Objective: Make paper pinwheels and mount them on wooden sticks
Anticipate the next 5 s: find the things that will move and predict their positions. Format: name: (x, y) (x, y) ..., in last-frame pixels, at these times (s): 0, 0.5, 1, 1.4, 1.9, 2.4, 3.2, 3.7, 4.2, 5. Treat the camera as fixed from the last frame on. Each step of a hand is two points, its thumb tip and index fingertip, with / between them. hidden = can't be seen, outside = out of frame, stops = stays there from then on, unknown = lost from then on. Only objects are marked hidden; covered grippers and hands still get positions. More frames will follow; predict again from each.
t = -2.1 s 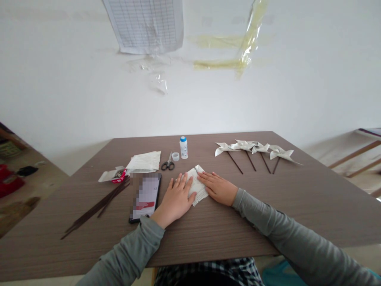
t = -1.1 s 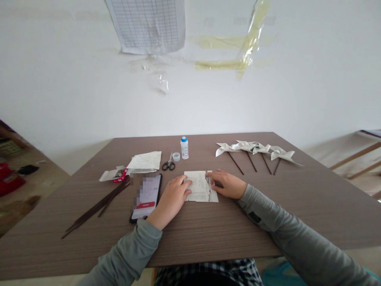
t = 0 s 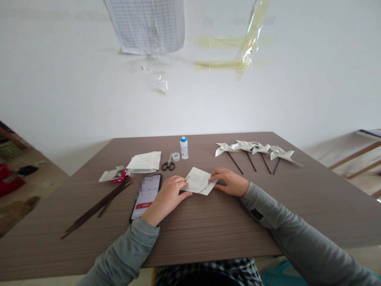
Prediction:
left hand: (189, 191)/(191, 188) (185, 185)/(186, 187) (185, 185)/(193, 177) (185, 185)/(193, 181) (185, 185)/(192, 182) (186, 185)/(192, 182) (188, 184)/(192, 182) (190, 184)/(192, 184) (190, 185)/(194, 183) (194, 182)/(200, 176)
right hand: (212, 186)/(207, 183) (210, 180)/(210, 182) (209, 179)/(203, 176) (208, 179)/(205, 180) (208, 180)/(206, 181) stops

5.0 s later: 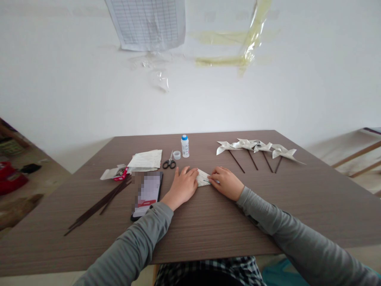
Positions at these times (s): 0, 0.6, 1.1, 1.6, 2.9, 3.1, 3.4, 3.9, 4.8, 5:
left hand: (195, 180)/(201, 174) (200, 184)/(201, 173) (201, 185)/(201, 173) (201, 185)/(202, 173) (201, 185)/(201, 173) (198, 185)/(199, 173) (191, 186)/(194, 173) (178, 187)/(186, 176) (198, 184)/(200, 175) (198, 184)/(199, 175)
right hand: (209, 179)/(208, 182) (205, 182)/(208, 180) (207, 183)/(208, 177) (218, 182)/(216, 174) (204, 183)/(199, 175) stops

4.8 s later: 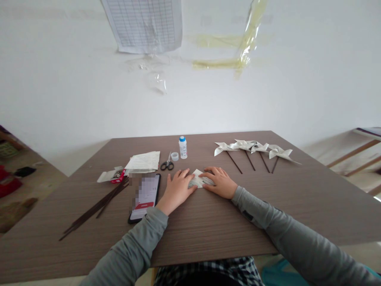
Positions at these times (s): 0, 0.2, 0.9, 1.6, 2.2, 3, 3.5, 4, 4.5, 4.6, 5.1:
left hand: (195, 186)/(197, 177) (196, 186)/(196, 176) (194, 187)/(195, 176) (194, 187)/(196, 177) (197, 187)/(196, 176) (184, 190)/(190, 179) (174, 191)/(186, 180) (191, 187)/(193, 176) stops
right hand: (202, 186)/(198, 177) (201, 186)/(198, 176) (211, 186)/(205, 174) (218, 180)/(208, 175) (202, 185)/(198, 175) (203, 184)/(199, 175) (204, 184)/(200, 175) (203, 183)/(199, 175) (202, 186)/(199, 174) (204, 185)/(200, 174) (214, 183)/(206, 174)

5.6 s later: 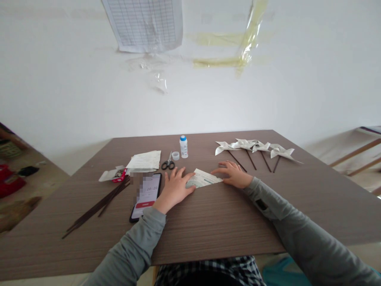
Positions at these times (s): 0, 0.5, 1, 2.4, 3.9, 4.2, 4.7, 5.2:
left hand: (193, 187)/(194, 175) (199, 185)/(198, 179) (196, 187)/(196, 177) (179, 192)/(185, 178) (186, 187)/(189, 178) (186, 187)/(189, 178) (186, 187)/(189, 178) (186, 182)/(190, 177)
right hand: (223, 181)/(211, 174) (204, 184)/(204, 178) (207, 184)/(203, 177) (221, 179)/(213, 174) (212, 179)/(209, 174) (212, 179)/(208, 173) (212, 180)/(209, 175) (213, 172)/(211, 177)

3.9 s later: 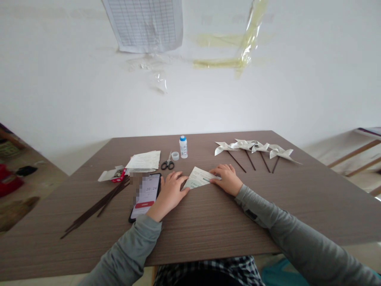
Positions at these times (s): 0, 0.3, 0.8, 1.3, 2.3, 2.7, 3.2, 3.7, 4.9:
square sheet of printed paper: (198, 179) (198, 178) (198, 178) (199, 179) (201, 189) (201, 188) (199, 184) (199, 185) (197, 179)
left hand: (185, 188)/(188, 178) (185, 187)/(188, 178) (185, 188)/(188, 178) (185, 182)/(189, 178) (187, 192)/(189, 185) (186, 189)/(189, 181) (188, 191)/(190, 180) (185, 188)/(193, 182) (194, 197)/(194, 184)
right hand: (211, 180)/(208, 175) (211, 180)/(207, 174) (212, 181)/(208, 176) (212, 173)/(210, 178) (211, 184)/(208, 182) (209, 186)/(203, 186) (204, 190)/(200, 186) (206, 191)/(200, 188) (206, 187)/(208, 189)

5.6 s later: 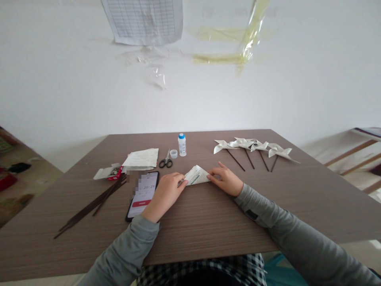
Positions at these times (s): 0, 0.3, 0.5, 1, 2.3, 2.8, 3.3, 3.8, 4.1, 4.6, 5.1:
left hand: (184, 181)/(186, 183) (183, 181)/(188, 169) (184, 181)/(192, 174) (187, 184)/(191, 182) (185, 183)/(190, 180) (186, 182)/(190, 180) (188, 180)/(190, 183) (191, 181)/(195, 177) (190, 181)/(198, 175) (194, 180)/(200, 174) (196, 183)/(198, 174)
right hand: (206, 177)/(206, 180) (207, 175)/(205, 174) (208, 175)/(202, 172) (205, 179)/(202, 179) (205, 179)/(200, 176) stops

